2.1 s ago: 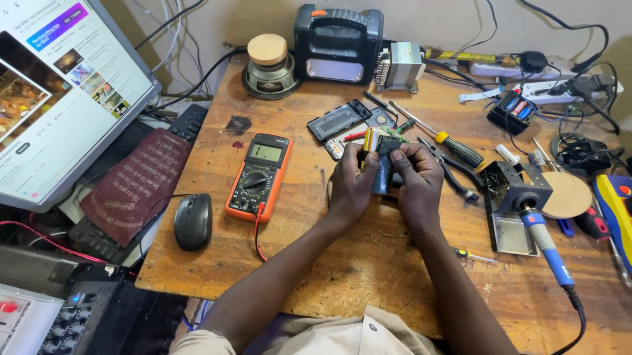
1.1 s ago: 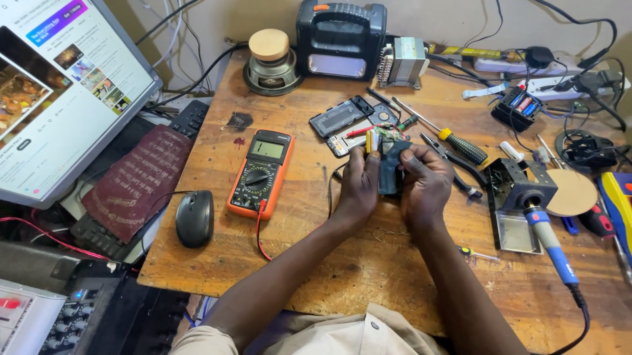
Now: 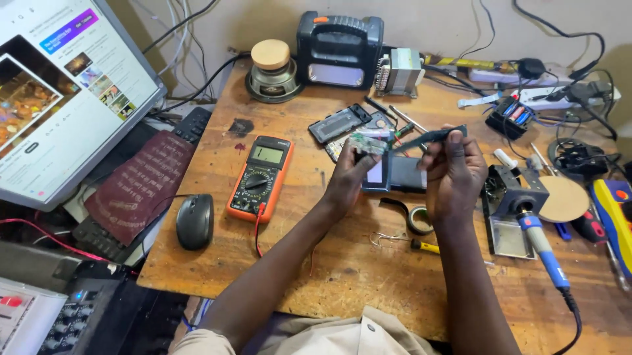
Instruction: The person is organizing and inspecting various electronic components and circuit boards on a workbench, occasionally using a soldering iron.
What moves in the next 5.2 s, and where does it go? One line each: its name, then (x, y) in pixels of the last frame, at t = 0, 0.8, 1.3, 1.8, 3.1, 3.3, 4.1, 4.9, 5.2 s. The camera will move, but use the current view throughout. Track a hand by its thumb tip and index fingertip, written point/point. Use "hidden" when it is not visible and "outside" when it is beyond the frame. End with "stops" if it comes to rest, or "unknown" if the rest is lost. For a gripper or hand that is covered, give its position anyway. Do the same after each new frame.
battery pack with green insulation and circuit board: (373, 155) (396, 176) (396, 182) (398, 179) (403, 178) (402, 180) (397, 192) (395, 175) (401, 176)
left hand: (379, 159)/(374, 145) (402, 197)/(393, 161) (399, 203)/(389, 174) (401, 188)/(392, 179) (400, 186)/(399, 172) (401, 190)/(398, 171) (401, 219)/(399, 181) (403, 184)/(405, 149) (405, 188)/(404, 154)
right hand: (457, 134)/(446, 133) (438, 179)/(421, 158) (429, 178)/(427, 169) (425, 177)/(423, 167) (439, 168)/(444, 162) (448, 174)/(452, 164) (427, 170)/(421, 167) (466, 156)/(443, 135) (435, 154)/(436, 166)

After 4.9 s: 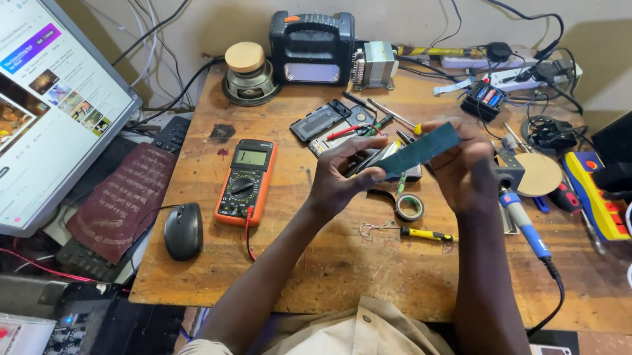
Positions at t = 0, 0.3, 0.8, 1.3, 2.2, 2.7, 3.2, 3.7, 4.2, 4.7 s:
battery pack with green insulation and circuit board: (377, 165) (384, 165) (380, 166) (377, 164) (387, 169) (364, 176) (372, 178) (367, 182) stops
roll of black electrical tape: (409, 206) (409, 206) (409, 206) (409, 206) (409, 206) (406, 207) (401, 221) (404, 212) (409, 168) (405, 184)
left hand: (385, 173)/(384, 138) (388, 176)/(385, 143) (386, 181)/(369, 159) (381, 186)/(384, 141) (390, 175)/(386, 147) (374, 160)/(368, 148) (381, 169)/(374, 150) (377, 175)/(367, 153) (380, 186)/(371, 160) (374, 178)/(366, 154)
right hand: (443, 140)/(420, 122) (414, 141)/(417, 152) (407, 145)/(409, 153) (401, 138)/(396, 143) (397, 139)/(405, 174) (388, 211)/(393, 194) (391, 200)/(387, 203) (403, 217)/(403, 215) (408, 171)/(409, 169) (384, 179)/(387, 180)

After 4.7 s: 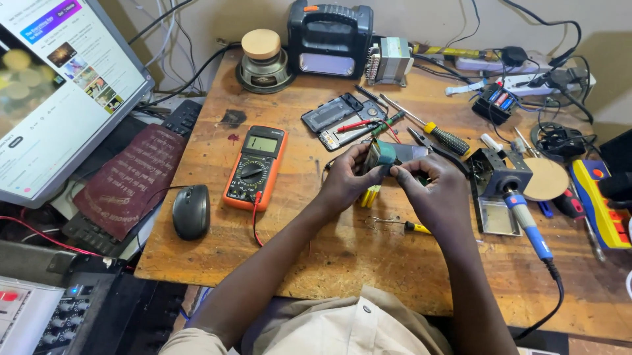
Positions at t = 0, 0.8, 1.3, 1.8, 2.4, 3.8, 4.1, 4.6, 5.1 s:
battery pack with green insulation and circuit board: (375, 170) (374, 170) (368, 171) (365, 179) (371, 184) (357, 186) (356, 185) (361, 179) (364, 172)
roll of black electrical tape: (417, 176) (416, 173) (409, 168) (407, 165) (414, 165) (411, 178) (409, 179) (407, 176) (408, 170)
left hand: (386, 168)/(378, 145) (387, 168)/(376, 142) (380, 160)/(374, 145) (363, 152)/(388, 157) (361, 152)/(399, 163) (353, 147)/(390, 175) (349, 147)/(384, 174) (362, 147)/(372, 147) (382, 172)/(378, 153)
right hand: (396, 169)/(399, 170) (392, 159)/(401, 164) (391, 171)/(401, 162) (398, 172)/(407, 161) (401, 177)/(404, 159) (386, 187)/(395, 176) (386, 185)/(394, 176) (377, 178)/(394, 171) (387, 164)/(393, 160)

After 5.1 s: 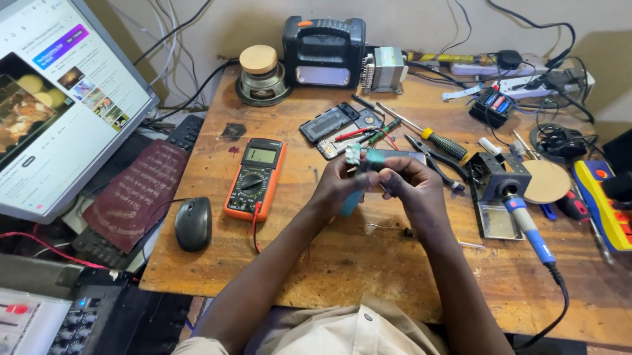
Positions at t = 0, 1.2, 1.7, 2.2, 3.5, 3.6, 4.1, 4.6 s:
battery pack with green insulation and circuit board: (358, 180) (360, 185) (359, 191) (367, 186) (347, 177) (349, 176) (353, 158) (361, 171)
roll of black electrical tape: (397, 177) (400, 166) (399, 167) (406, 165) (379, 189) (380, 188) (388, 178) (397, 173)
left hand: (375, 180)/(372, 161) (360, 176)/(383, 163) (357, 191)/(385, 176) (353, 167)/(391, 166) (368, 178)/(354, 164) (369, 177)/(355, 163) (372, 167)/(349, 161) (373, 157)/(369, 157)
right hand: (380, 172)/(387, 167) (386, 175)/(399, 184) (395, 180)/(407, 182) (388, 172)/(390, 148) (371, 171)/(367, 165) (372, 176)/(371, 170) (375, 169)/(376, 173) (384, 159)/(381, 170)

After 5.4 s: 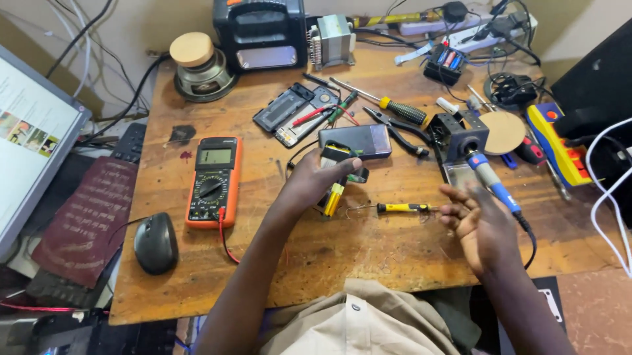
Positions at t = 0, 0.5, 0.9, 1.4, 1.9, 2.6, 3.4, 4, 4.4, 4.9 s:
battery pack with green insulation and circuit board: (337, 179) (332, 185) (335, 186) (335, 190) (336, 189) (339, 188) (332, 187) (332, 190) (321, 184) (320, 187)
roll of black electrical tape: (358, 176) (353, 178) (362, 180) (366, 185) (360, 182) (359, 183) (359, 183) (363, 189) (370, 205) (407, 176)
blue and grey soldering iron: (492, 181) (533, 177) (485, 191) (450, 182) (465, 182) (537, 177) (490, 186) stops
left hand: (375, 159)/(349, 161) (345, 157)/(355, 164) (349, 159)/(353, 175) (352, 163)/(355, 178) (353, 161)/(356, 180) (355, 163)/(354, 164) (361, 147)/(363, 164) (347, 152)/(352, 181) (325, 142)/(348, 172) (333, 161)/(343, 171)
right hand: (466, 186)/(458, 183) (550, 179)/(546, 170) (501, 188)/(492, 179) (463, 179)/(454, 170) (483, 177)/(470, 169) (546, 174)/(550, 170) (350, 183)/(366, 165) (370, 192)/(374, 168) (382, 217)/(379, 180) (404, 192)/(400, 164)

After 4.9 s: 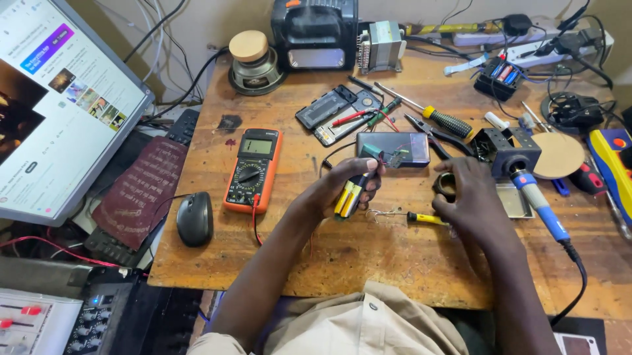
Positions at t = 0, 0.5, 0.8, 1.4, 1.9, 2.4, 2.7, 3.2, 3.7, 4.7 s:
battery pack with green insulation and circuit board: (357, 185) (361, 187) (361, 187) (360, 200) (359, 185) (370, 177) (372, 169) (374, 170) (372, 171) (379, 177)
roll of black electrical tape: (446, 185) (450, 185) (452, 184) (452, 184) (452, 184) (452, 184) (452, 184) (440, 187) (398, 178) (402, 168)
left hand: (372, 161)/(381, 173) (371, 170)/(389, 167) (379, 179)/(389, 171) (366, 155)/(399, 164) (359, 165)/(385, 157) (368, 171)/(379, 154) (369, 160)/(373, 145) (369, 162)/(368, 145) (380, 176)/(387, 160) (388, 155)/(399, 135)
right hand: (441, 202)/(440, 173) (396, 181)/(400, 144) (382, 183)/(379, 152) (370, 195)/(372, 169) (387, 191)/(395, 150) (408, 172)/(408, 144) (464, 155)/(466, 136) (443, 198)/(448, 192) (407, 188)/(415, 185) (404, 183)/(415, 169)

